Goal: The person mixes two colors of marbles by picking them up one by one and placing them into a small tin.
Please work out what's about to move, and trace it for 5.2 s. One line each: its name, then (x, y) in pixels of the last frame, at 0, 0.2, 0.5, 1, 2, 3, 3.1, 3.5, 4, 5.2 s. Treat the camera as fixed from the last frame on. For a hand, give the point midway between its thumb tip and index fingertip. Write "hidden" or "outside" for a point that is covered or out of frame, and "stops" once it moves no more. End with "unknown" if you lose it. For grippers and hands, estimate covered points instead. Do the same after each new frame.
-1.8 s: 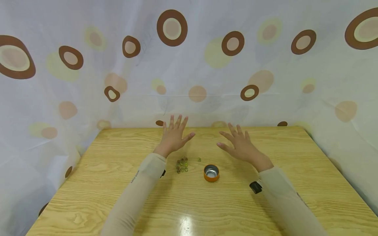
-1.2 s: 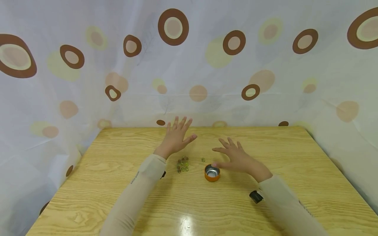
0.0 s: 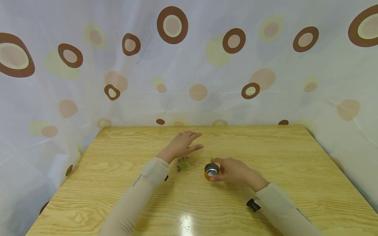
left hand: (206, 139) (209, 142) (217, 152) (220, 159) (217, 157) (213, 153) (212, 155) (213, 162) (216, 167) (206, 158)

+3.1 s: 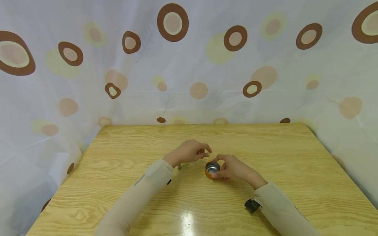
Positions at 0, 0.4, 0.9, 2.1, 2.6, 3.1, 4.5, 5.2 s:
green glass marble: (210, 154) (211, 162) (212, 166) hidden hidden hidden hidden hidden
yellow glass marble: hidden hidden hidden hidden hidden (191, 161) (192, 160) (203, 158)
left hand: (213, 154) (214, 162) (216, 166) (207, 157) (197, 155) (194, 159) (195, 160) (206, 158)

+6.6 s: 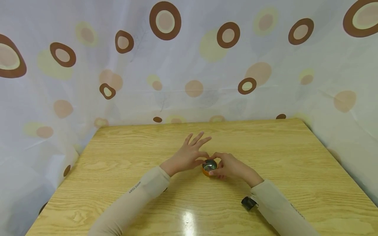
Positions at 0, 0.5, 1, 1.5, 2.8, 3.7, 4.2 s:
green glass marble: hidden hidden hidden hidden (185, 164) (199, 158) (205, 158)
left hand: (210, 160) (207, 155) (200, 152) (193, 154) (190, 164) (203, 157) (208, 158)

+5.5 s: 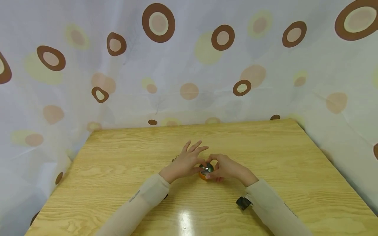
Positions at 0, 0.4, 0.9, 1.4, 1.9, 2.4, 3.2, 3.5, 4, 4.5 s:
yellow glass marble: hidden hidden hidden hidden (180, 158) (181, 159) (181, 159) (182, 158) (193, 158) (199, 160)
left hand: (208, 168) (207, 166) (197, 156) (186, 152) (186, 156) (186, 158) (186, 159) (188, 157) (197, 158) (202, 160)

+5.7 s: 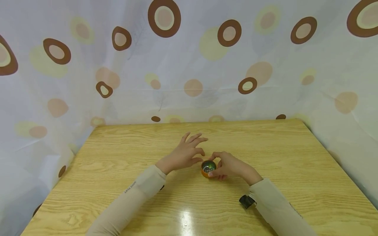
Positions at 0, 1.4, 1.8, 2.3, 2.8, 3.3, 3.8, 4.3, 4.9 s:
green glass marble: hidden hidden (180, 153) (181, 152) (182, 152) (189, 150) (201, 157) (206, 163) hidden
left hand: (206, 157) (186, 150) (186, 151) (186, 151) (187, 151) (192, 151) (204, 157) (210, 162) (205, 156)

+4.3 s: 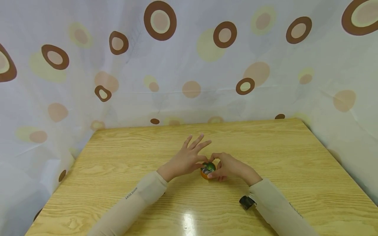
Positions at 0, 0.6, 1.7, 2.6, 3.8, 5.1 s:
yellow glass marble: hidden hidden hidden (179, 164) (191, 163) (202, 164)
left hand: (209, 163) (204, 157) (185, 162) (184, 165) (194, 162) (205, 163)

